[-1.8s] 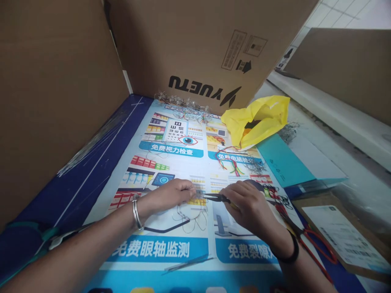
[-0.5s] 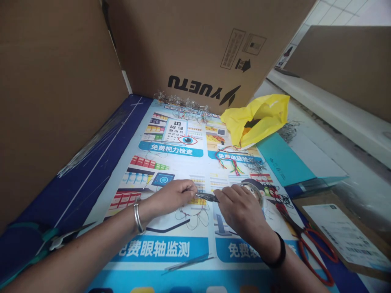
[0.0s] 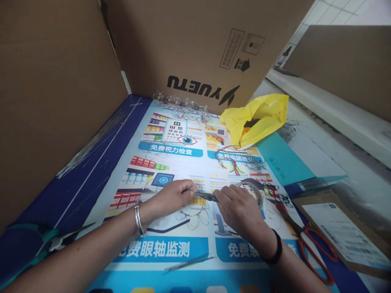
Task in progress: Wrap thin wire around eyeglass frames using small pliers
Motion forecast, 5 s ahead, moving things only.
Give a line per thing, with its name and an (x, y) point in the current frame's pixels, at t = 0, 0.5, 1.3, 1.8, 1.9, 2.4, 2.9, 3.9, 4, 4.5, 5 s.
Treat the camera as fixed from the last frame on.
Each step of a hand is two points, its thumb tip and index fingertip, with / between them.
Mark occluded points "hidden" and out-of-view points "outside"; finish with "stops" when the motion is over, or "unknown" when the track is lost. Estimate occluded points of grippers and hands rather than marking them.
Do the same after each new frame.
small yellow-handled pliers: (213, 198) (219, 194) (217, 196) (216, 196) (216, 196) (216, 196) (223, 191) (220, 190) (219, 190) (223, 190) (227, 197)
thin looped wire frame: (197, 208) (197, 199) (198, 200) (198, 200) (198, 200) (199, 201) (195, 191) (196, 190) (196, 190) (199, 193) (200, 199)
left hand: (195, 193)/(192, 199) (196, 191)/(193, 198) (196, 192)/(194, 198) (197, 193)/(194, 198) (197, 193)/(194, 198) (196, 194)/(194, 199) (191, 186)/(190, 190) (194, 185)/(190, 190) (195, 185)/(190, 191) (198, 196)/(195, 193) (204, 202)/(198, 188)
right hand: (220, 198)/(216, 197) (224, 196)/(219, 193) (223, 196)/(218, 193) (221, 196)/(217, 192) (221, 196)/(217, 192) (221, 196)/(217, 193) (222, 193)/(219, 190) (225, 190)/(221, 190) (224, 190)/(221, 190) (227, 191)/(222, 189) (228, 200)/(227, 202)

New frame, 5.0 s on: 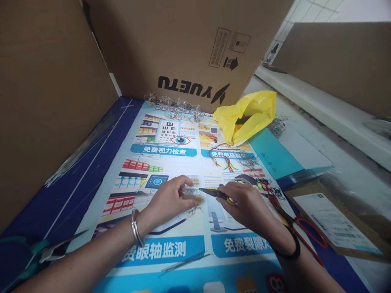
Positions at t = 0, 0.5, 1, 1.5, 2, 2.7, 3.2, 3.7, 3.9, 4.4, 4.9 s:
thin looped wire frame: (194, 199) (193, 196) (194, 197) (194, 201) (194, 202) (196, 208) (200, 210) stops
left hand: (198, 201)/(192, 188) (191, 191)/(191, 185) (193, 191)/(193, 190) (195, 191)/(190, 195) (196, 189)/(192, 192) (196, 187)/(195, 200) (198, 196)/(192, 204) (198, 198)/(193, 203) stops
right hand: (222, 197)/(220, 199) (216, 204)/(215, 207) (218, 195)/(220, 197) (218, 196)/(220, 199) (221, 198)/(222, 200) (221, 199)/(223, 201) (219, 200)/(221, 202) (217, 200)/(218, 203) (221, 201)/(223, 203) (229, 204)/(227, 207) (222, 202)/(221, 204)

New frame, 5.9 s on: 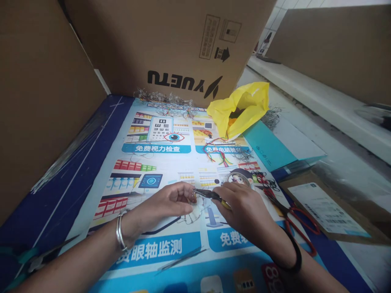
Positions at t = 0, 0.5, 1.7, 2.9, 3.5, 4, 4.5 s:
small yellow-handled pliers: (214, 195) (214, 196) (212, 195) (207, 197) stops
left hand: (194, 209)/(197, 199) (196, 199)/(198, 201) (194, 200)/(196, 201) (188, 196)/(190, 200) (188, 199)/(190, 203) stops

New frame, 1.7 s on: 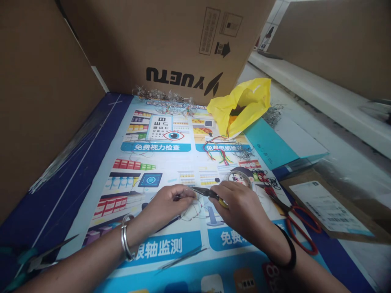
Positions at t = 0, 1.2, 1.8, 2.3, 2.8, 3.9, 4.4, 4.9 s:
left hand: (194, 199)/(196, 200) (188, 195)/(190, 199) (188, 198)/(190, 202) (188, 199)/(189, 202) (187, 199)/(190, 201) (188, 192)/(187, 195) stops
right hand: (215, 196)/(216, 199) (217, 196)/(214, 200) (215, 198)/(213, 200) (216, 197)/(215, 201) (217, 197)/(214, 200) (220, 192)/(213, 191) (215, 193)/(212, 195) (215, 193)/(210, 194)

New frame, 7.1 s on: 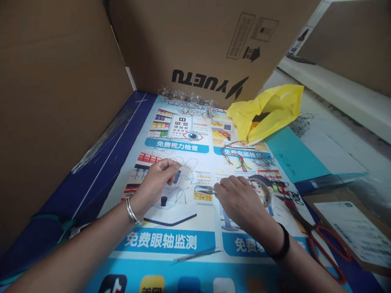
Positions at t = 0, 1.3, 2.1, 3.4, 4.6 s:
small yellow-handled pliers: (215, 191) (214, 192) (205, 190) (215, 179) (215, 179)
thin looped wire frame: (183, 181) (180, 177) (179, 180) (201, 201) (203, 195)
left hand: (181, 165)/(177, 172) (174, 160)/(173, 160) (175, 162)/(175, 163) (198, 192)/(199, 194) (200, 188)/(198, 192)
right hand: (222, 192)/(220, 194) (216, 193)/(217, 193) (213, 192)/(209, 193) (207, 186)/(206, 185) (207, 184)/(208, 185)

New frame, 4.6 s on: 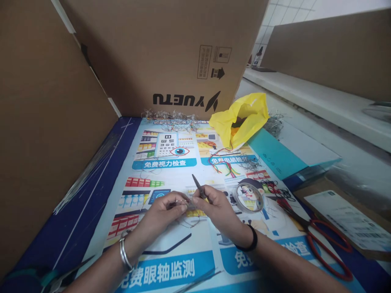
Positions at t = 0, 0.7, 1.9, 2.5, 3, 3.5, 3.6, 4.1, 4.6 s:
small yellow-handled pliers: (202, 193) (199, 195) (193, 207) (207, 185) (210, 182) (205, 193) (204, 194) (201, 200) (206, 196)
thin looped wire frame: (191, 212) (189, 211) (182, 211) (189, 206) (191, 203) (179, 205) stops
left hand: (187, 206)/(186, 209) (186, 203)/(185, 209) (183, 198)/(180, 205) (183, 200)/(182, 206) (185, 201)/(183, 207) (178, 195)/(176, 200) (177, 195)/(176, 200) (178, 195)/(178, 201) (180, 195)/(179, 202)
right hand: (194, 199)/(196, 201) (192, 202)/(195, 205) (195, 208)/(190, 205) (200, 194)/(199, 193) (202, 189)/(203, 192) (197, 201)/(197, 203) (197, 202)/(196, 203) (194, 209)/(193, 210) (198, 203)/(198, 204)

